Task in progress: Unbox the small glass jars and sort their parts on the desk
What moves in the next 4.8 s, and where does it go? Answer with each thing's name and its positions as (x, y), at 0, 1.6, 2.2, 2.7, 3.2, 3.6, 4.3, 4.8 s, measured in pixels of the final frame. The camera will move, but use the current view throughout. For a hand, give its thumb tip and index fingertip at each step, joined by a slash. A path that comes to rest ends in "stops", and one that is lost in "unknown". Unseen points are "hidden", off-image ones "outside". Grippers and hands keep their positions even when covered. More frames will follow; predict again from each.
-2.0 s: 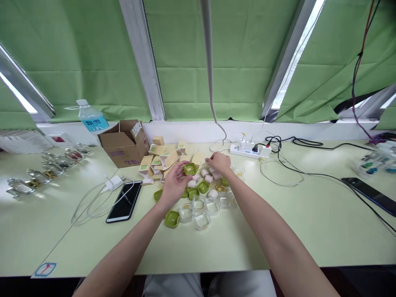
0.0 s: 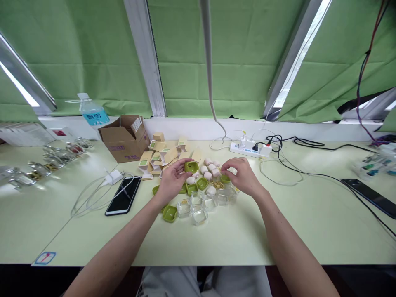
kraft paper box with green label: (158, 137) (158, 137) (158, 137) (167, 140) (182, 144) (205, 151) (201, 175) (202, 177)
green square jar lid: (191, 167) (174, 197) stops
left hand: (194, 172)/(192, 160) (174, 201)/(176, 192) (162, 142)/(160, 136) unknown
right hand: (223, 170)/(222, 173) (234, 173)/(230, 174) (234, 172)/(231, 174) (232, 173)/(228, 176) (229, 173)/(225, 174) (199, 176)/(211, 148) (199, 187)/(199, 165) (205, 186)/(199, 169)

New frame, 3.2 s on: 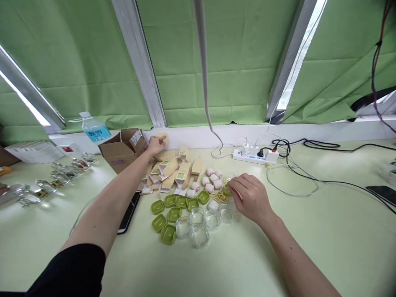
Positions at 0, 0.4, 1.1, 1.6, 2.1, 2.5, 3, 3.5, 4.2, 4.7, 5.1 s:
kraft paper box with green label: (174, 163) (192, 176) (192, 200) (195, 201) (196, 204) (203, 201) (201, 204) (204, 197) (204, 183) (201, 182) (196, 186)
green square jar lid: hidden hidden hidden hidden hidden hidden hidden (188, 187) (170, 192) hidden hidden
small clear glass jar: hidden hidden hidden hidden hidden hidden hidden (196, 188) (174, 193) hidden hidden
right hand: (231, 187)/(227, 188) (197, 192)/(208, 162) (197, 205)/(197, 181) (204, 202)/(197, 184) (205, 203)/(203, 186) (205, 202)/(207, 183) (205, 203)/(203, 185) (209, 198)/(207, 180) (220, 178)/(211, 176) (215, 183)/(209, 175) (212, 187)/(208, 175)

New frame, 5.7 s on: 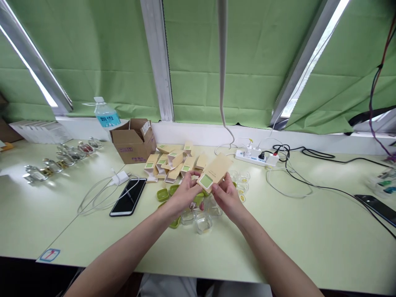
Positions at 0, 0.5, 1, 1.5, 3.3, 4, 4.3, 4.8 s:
kraft paper box with green label: (214, 172) (224, 171) (218, 173) (217, 172) (207, 151) stops
green square jar lid: hidden hidden hidden hidden (184, 168) (201, 177) (204, 183) (186, 173)
small clear glass jar: hidden hidden hidden hidden (189, 171) (207, 182) (211, 188) (214, 178)
left hand: (211, 185)/(202, 176) (206, 185)/(205, 173) (206, 195)/(214, 183) (212, 197)/(212, 186) (192, 172)/(184, 160) (206, 187)/(202, 168) (201, 179)/(206, 171) (184, 168)/(190, 167)
right hand: (214, 185)/(215, 170) (231, 172)/(224, 168) (220, 175)/(222, 170) (217, 174)/(220, 169) (210, 144)/(213, 144) (201, 191)/(204, 169) (202, 191)/(207, 173) (211, 179)/(215, 167)

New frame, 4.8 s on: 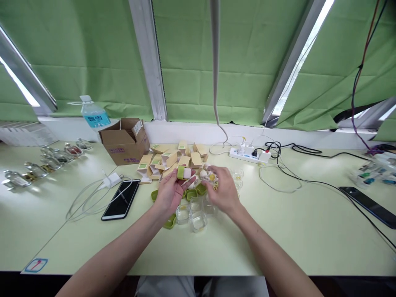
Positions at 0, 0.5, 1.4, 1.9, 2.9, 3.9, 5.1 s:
green square jar lid: (181, 172) (183, 173) (197, 181) (191, 175) (181, 165) (177, 163) (181, 164)
pale pink rounded insert: (187, 173) (191, 175) (203, 183) (201, 185) (213, 170) hidden (197, 171)
small clear glass jar: (209, 177) (226, 169) hidden hidden hidden hidden hidden
left hand: (178, 167)/(184, 166) (182, 170)/(188, 170) (202, 186)/(202, 172) (198, 186)/(205, 177) (188, 171)/(181, 158) (183, 168)/(177, 157) (186, 171)/(181, 158)
right hand: (206, 177)/(209, 165) (224, 164)/(224, 158) (203, 188)/(199, 178) (202, 189)/(197, 182) (213, 173)/(214, 165) (191, 165)/(195, 165) (207, 162)/(204, 163)

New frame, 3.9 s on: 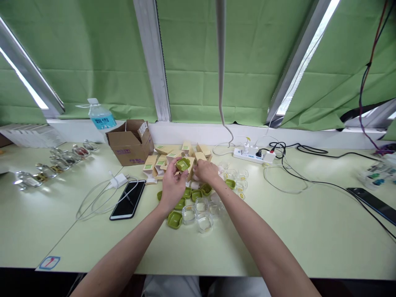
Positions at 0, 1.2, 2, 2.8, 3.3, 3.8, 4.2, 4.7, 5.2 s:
green square jar lid: (183, 164) (186, 165) (206, 192) (206, 187) (198, 176) (195, 174) (180, 177) (155, 182) (149, 209)
left hand: (188, 169)/(182, 158) (192, 172)/(187, 159) (211, 200)/(217, 182) (208, 194)/(214, 178) (200, 184)/(200, 170) (197, 182)/(194, 168) (182, 185)/(180, 171) (154, 186)/(155, 177) (145, 213)/(151, 202)
right hand: (195, 166)/(199, 166) (212, 163)/(208, 163) (216, 188)/(211, 191) (215, 186)/(212, 190) (237, 176)/(236, 179) (236, 174)/(233, 177) (248, 169)/(247, 172) (243, 171)/(242, 175) (242, 173)/(241, 176)

